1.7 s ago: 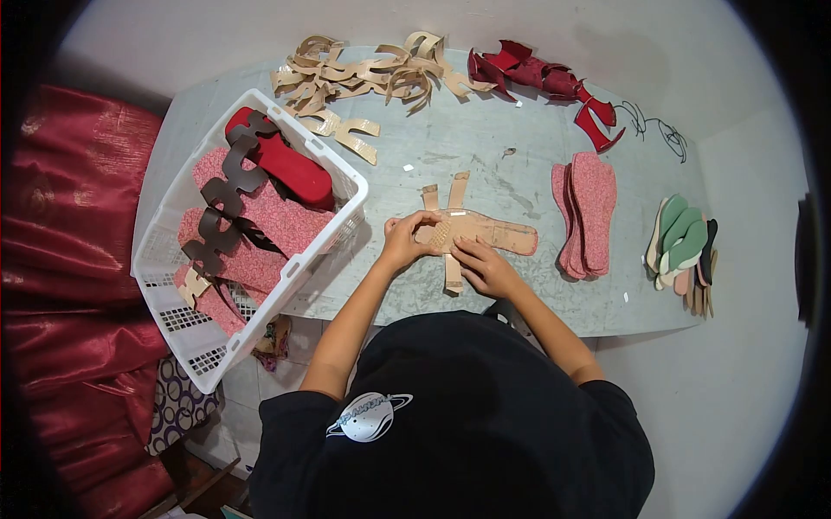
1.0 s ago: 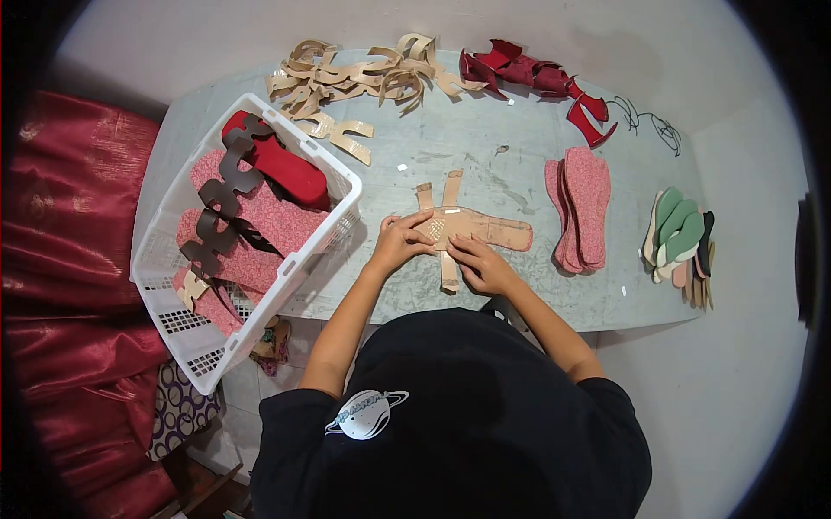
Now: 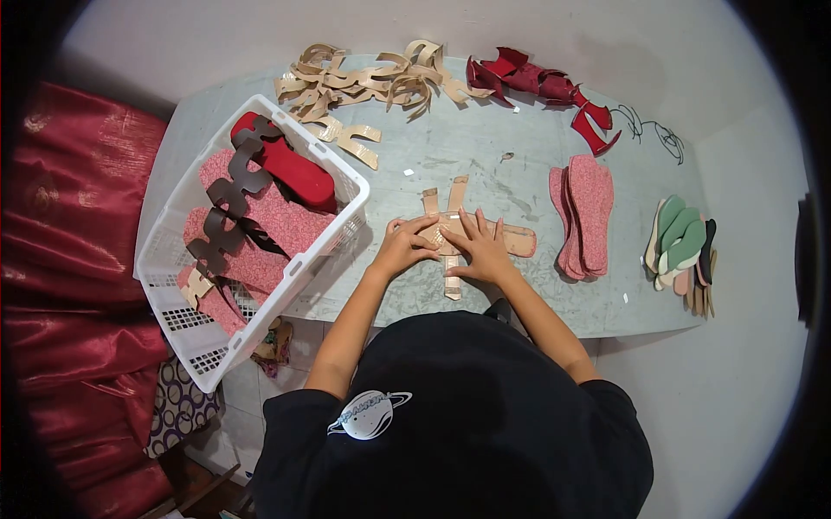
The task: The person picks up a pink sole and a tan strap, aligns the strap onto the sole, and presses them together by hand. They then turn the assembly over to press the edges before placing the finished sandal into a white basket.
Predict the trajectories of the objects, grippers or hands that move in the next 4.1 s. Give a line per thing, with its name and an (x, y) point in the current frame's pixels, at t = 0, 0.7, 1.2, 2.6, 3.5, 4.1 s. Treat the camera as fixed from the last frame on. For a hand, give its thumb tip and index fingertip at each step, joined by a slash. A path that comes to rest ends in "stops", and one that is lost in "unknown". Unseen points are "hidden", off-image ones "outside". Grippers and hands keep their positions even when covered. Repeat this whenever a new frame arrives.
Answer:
left hand: (436, 260)/(434, 249) (436, 248)/(432, 236) (437, 245)/(423, 200) (435, 212)/(435, 209) (432, 231)/(438, 223) (426, 235)/(437, 226)

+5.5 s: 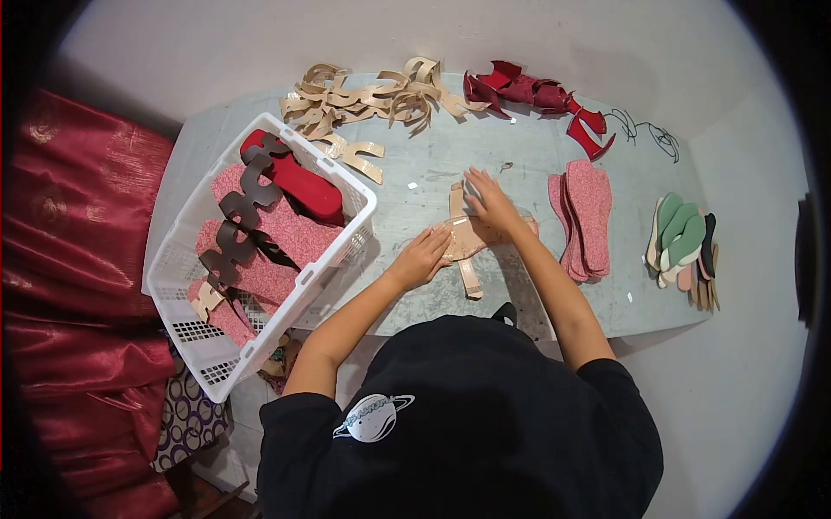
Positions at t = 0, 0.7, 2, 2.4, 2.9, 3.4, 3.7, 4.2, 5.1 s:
left hand: (449, 263)/(450, 237) (449, 263)/(450, 238) (450, 262)/(450, 238) (450, 263)/(451, 238) (450, 265)/(453, 237) (459, 285)/(452, 239) (461, 282)/(450, 239) (471, 262)/(457, 233) (461, 240)/(449, 239)
right hand: (468, 201)/(464, 174) (461, 207)/(462, 201) (466, 245)/(469, 241) (466, 249)/(465, 242) (479, 261)/(466, 239) (479, 275)/(465, 239) (476, 268)/(465, 240) (468, 271)/(466, 242) (464, 264)/(469, 245)

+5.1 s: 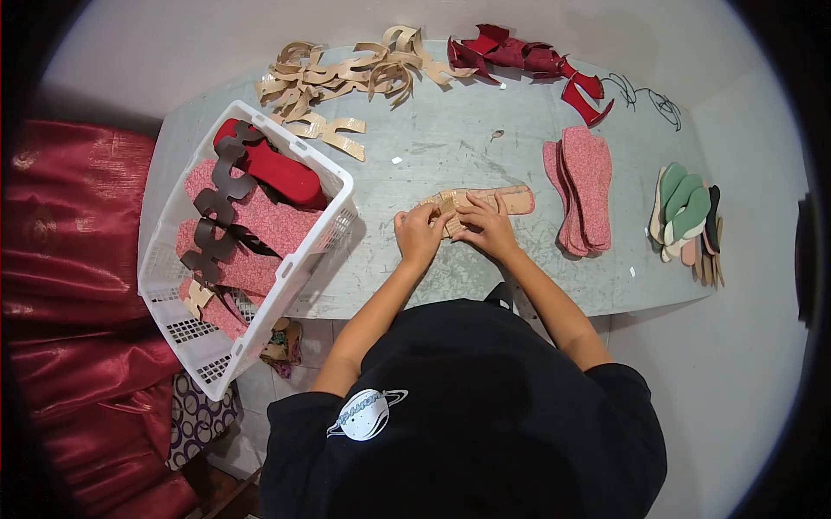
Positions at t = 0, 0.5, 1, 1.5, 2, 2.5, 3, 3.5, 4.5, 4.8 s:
pink sole with tan underside: (478, 205) (478, 205) (478, 206) (477, 205) (477, 205) (477, 204) (477, 203) (471, 194) (326, 323) (293, 358)
tan H-shaped strap: (449, 213) (450, 214) (448, 214) (448, 213) (447, 214) (445, 212) (444, 214) (433, 199) (303, 302) (265, 342)
left hand: (450, 216)/(438, 215) (450, 212)/(437, 213) (446, 211)/(435, 207) (447, 215)/(442, 210) (433, 224)/(444, 210) (431, 247)/(443, 211) (437, 240)/(446, 204) (438, 209)/(433, 189) (299, 320)/(288, 312) (266, 358)/(254, 354)
right hand: (455, 242)/(459, 221) (454, 240)/(460, 210) (456, 233)/(459, 220) (456, 234)/(457, 226) (457, 236)/(449, 227) (456, 238)/(444, 225) (453, 241)/(443, 221) (458, 211)/(441, 197) (316, 295)/(304, 275) (279, 335)/(262, 315)

